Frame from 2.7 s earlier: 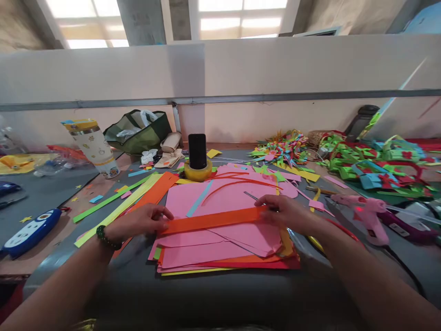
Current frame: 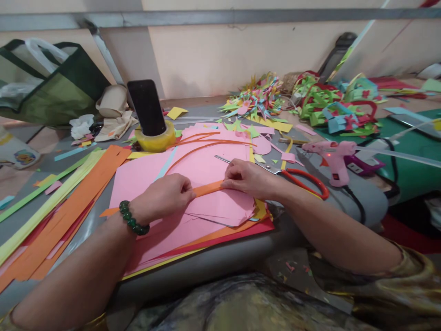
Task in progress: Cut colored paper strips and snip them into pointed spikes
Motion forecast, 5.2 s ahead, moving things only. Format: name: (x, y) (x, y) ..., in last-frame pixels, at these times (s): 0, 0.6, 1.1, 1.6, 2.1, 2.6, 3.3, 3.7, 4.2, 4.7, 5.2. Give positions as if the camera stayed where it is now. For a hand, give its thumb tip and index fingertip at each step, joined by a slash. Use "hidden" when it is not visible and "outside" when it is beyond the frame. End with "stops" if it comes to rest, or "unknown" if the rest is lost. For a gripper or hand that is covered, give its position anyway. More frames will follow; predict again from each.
orange paper strip: (198, 191) (199, 191) (198, 191) (198, 191) (200, 189) (200, 190) (196, 192) (194, 191) (196, 191) (188, 193) (192, 192)
left hand: (196, 193)/(186, 202) (196, 193)/(186, 201) (195, 194)/(186, 200) (195, 193)/(187, 201) (202, 198)/(217, 191) (206, 204)/(211, 200) (200, 214)/(202, 207) (200, 211)/(203, 203) (194, 193)/(190, 199) (185, 194)/(178, 204) (191, 194)/(184, 201)
right hand: (220, 184)/(228, 187) (220, 185)/(230, 186) (226, 182)/(232, 184) (234, 179)/(230, 179) (234, 179)/(230, 178) (234, 179)/(229, 178) (235, 178)/(229, 178) (220, 193)/(209, 200) (217, 193)/(204, 196) (219, 198)/(208, 198) (220, 199)/(205, 198)

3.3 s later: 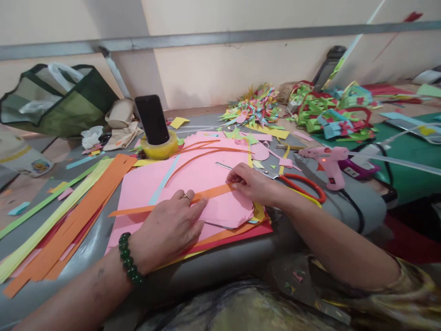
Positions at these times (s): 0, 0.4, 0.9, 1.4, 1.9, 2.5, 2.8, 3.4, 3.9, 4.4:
orange paper strip: (198, 197) (196, 196) (198, 196) (190, 198) (194, 197) (189, 200) (187, 199) stops
left hand: (201, 217)/(203, 212) (201, 215)/(204, 207) (195, 198)/(192, 204) (187, 199)/(180, 208) (193, 199)/(187, 206) (185, 199)/(178, 209) (186, 204)/(180, 208) (178, 202)/(170, 212) (177, 202)/(168, 211) (169, 203)/(160, 214)
right hand: (234, 184)/(229, 183) (220, 197)/(210, 205) (217, 198)/(205, 201) (219, 202)/(209, 203) (220, 204)/(206, 202) stops

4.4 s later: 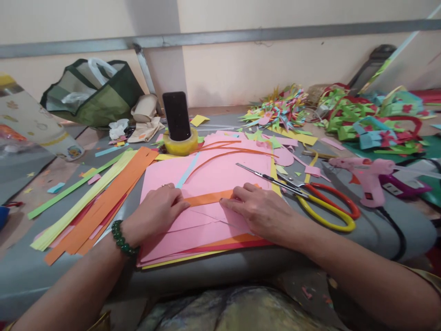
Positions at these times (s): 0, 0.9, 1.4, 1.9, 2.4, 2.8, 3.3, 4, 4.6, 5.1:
left hand: (188, 200)/(179, 210) (179, 202)/(170, 209) (165, 201)/(155, 212) (157, 205)/(147, 214) (147, 206)/(148, 210) (128, 202)/(136, 197) (236, 259)/(212, 203) (194, 203)/(190, 205) (182, 202)/(174, 207) (168, 204)/(167, 203)

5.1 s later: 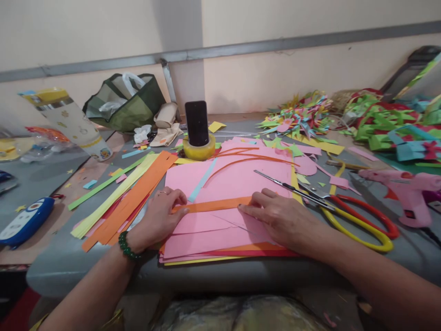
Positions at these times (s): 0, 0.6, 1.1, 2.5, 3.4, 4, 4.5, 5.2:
orange paper strip: (219, 204) (220, 203) (219, 204) (220, 205) (223, 205) (227, 202) (218, 193) (213, 200)
left hand: (187, 207)/(185, 206) (159, 204)/(167, 198) (224, 254)/(206, 208) (244, 265)/(219, 209) (234, 260)/(209, 210) (211, 253)/(185, 213) (186, 215)/(187, 204) (197, 210)/(196, 205)
right hand: (265, 216)/(241, 211) (263, 214)/(242, 212) (260, 216)/(244, 216) (255, 217)/(238, 210) (299, 207)/(276, 202) (303, 207)/(274, 199) (280, 200)/(263, 194) (259, 211)/(252, 212)

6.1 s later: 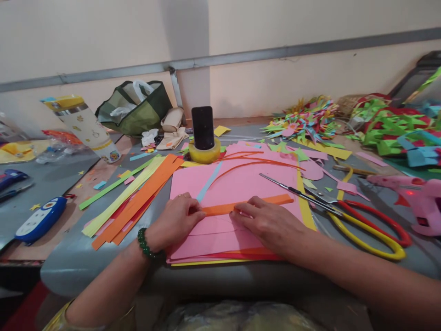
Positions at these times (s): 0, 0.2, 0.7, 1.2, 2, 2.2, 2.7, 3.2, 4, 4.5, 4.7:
left hand: (203, 211)/(201, 217) (198, 211)/(195, 218) (190, 212)/(186, 220) (178, 213)/(185, 208) (256, 265)/(220, 210) (246, 266)/(208, 211) (202, 225)/(199, 213) (195, 212)/(193, 217) (178, 216)/(177, 216) (170, 217)/(178, 196) (161, 215)/(165, 193)

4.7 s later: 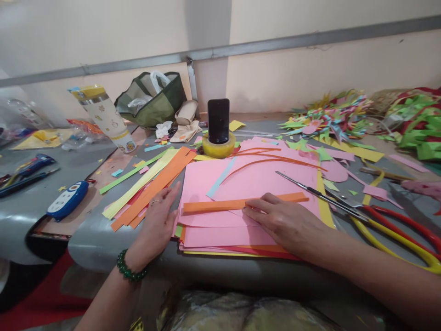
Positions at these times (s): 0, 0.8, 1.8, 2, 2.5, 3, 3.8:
orange paper strip: (245, 203) (244, 204) (246, 206) (242, 206) (241, 207) (240, 214) (253, 215)
left hand: (175, 206)/(179, 185) (230, 253)/(202, 209) (241, 251)/(220, 208) (234, 247)/(219, 208) (229, 245)/(218, 210) (234, 226)/(231, 211) (254, 218)/(249, 223)
right hand: (260, 217)/(250, 223) (259, 220)/(248, 222) (272, 218)/(260, 214) (286, 215)/(273, 212) (330, 212)/(314, 210) (289, 220)/(282, 221) (286, 218)/(286, 223)

